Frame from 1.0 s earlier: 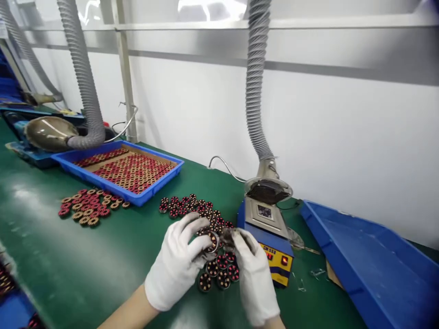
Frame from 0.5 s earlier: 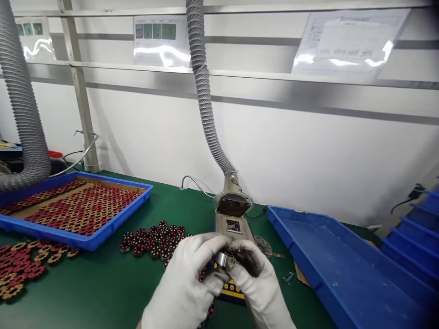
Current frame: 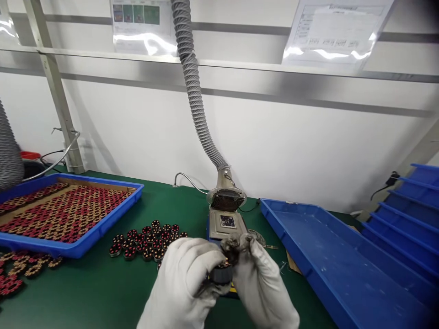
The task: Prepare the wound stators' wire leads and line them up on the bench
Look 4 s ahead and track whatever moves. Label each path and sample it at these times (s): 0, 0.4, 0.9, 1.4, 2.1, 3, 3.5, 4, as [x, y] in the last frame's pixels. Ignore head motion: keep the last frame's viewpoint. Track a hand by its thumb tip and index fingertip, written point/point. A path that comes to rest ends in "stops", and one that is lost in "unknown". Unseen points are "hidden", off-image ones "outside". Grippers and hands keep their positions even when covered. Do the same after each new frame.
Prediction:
black stator with copper windings: [221, 271] [217, 270] [213, 265] [213, 259] [203, 262] [211, 254] [206, 264] [211, 262]
left hand: [221, 280]/[225, 259] [212, 274]/[219, 262] [212, 268]/[218, 249] [200, 272]/[207, 243] [192, 259]/[197, 257] [208, 267]/[212, 244] [181, 249]/[186, 251] [172, 250]/[178, 245]
right hand: [250, 239]/[241, 239] [231, 256]/[236, 254] [218, 257]/[215, 238] [228, 258]/[215, 240] [207, 263]/[205, 245] [223, 246]/[215, 243] [218, 258]/[204, 249] [223, 263]/[216, 244]

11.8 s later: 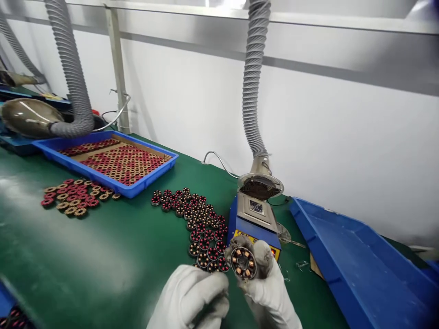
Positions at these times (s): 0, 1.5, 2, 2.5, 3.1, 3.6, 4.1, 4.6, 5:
black stator with red windings: hidden hidden [197, 221] [282, 234] [283, 247] [280, 241] [276, 232] [271, 229] [263, 231]
left hand: [216, 302]/[230, 284] [149, 226]/[151, 215] [191, 223]/[197, 219] [280, 241]/[290, 224] [282, 250]/[287, 237] [276, 247]/[279, 236] [263, 237]/[278, 221] [258, 234]/[271, 216] [241, 213]/[252, 217]
right hand: [245, 292]/[257, 266] [157, 304]/[153, 288] [220, 225]/[216, 218] [306, 239]/[296, 220] [291, 252]/[293, 245] [287, 238]/[297, 243] [285, 229]/[271, 212] [286, 232]/[270, 215] [277, 233]/[259, 216]

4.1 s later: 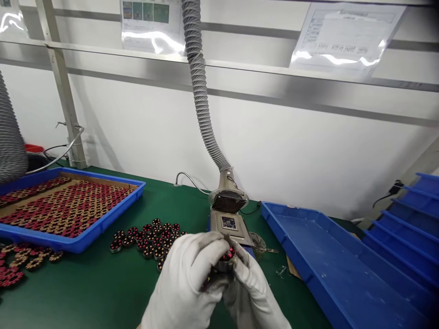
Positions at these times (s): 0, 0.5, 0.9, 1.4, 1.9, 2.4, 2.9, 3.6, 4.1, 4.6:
black stator with red windings: [225, 260] [221, 258] [212, 263] [212, 259] [223, 257] [218, 260] [223, 267] [217, 262] [220, 263] [209, 266]
left hand: [216, 268]/[226, 246] [209, 267]/[217, 244] [190, 248]/[199, 250] [196, 257]/[204, 239] [207, 276]/[217, 241] [194, 261]/[205, 244] [186, 255]/[196, 242] [194, 247]/[196, 239] [194, 250]/[189, 232] [183, 238]/[181, 222]
right hand: [229, 256]/[221, 237] [235, 256]/[222, 240] [223, 263]/[211, 245] [220, 257]/[215, 242] [237, 249]/[224, 240] [233, 259]/[219, 243] [240, 270]/[220, 249] [212, 270]/[228, 261] [213, 267]/[231, 259] [208, 275]/[219, 266]

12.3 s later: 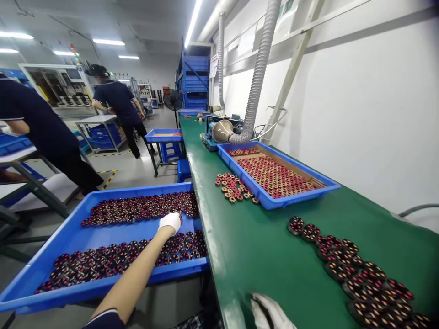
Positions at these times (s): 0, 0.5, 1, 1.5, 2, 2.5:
left hand: [186, 218]/[182, 218] [282, 227]/[284, 216] outside unknown

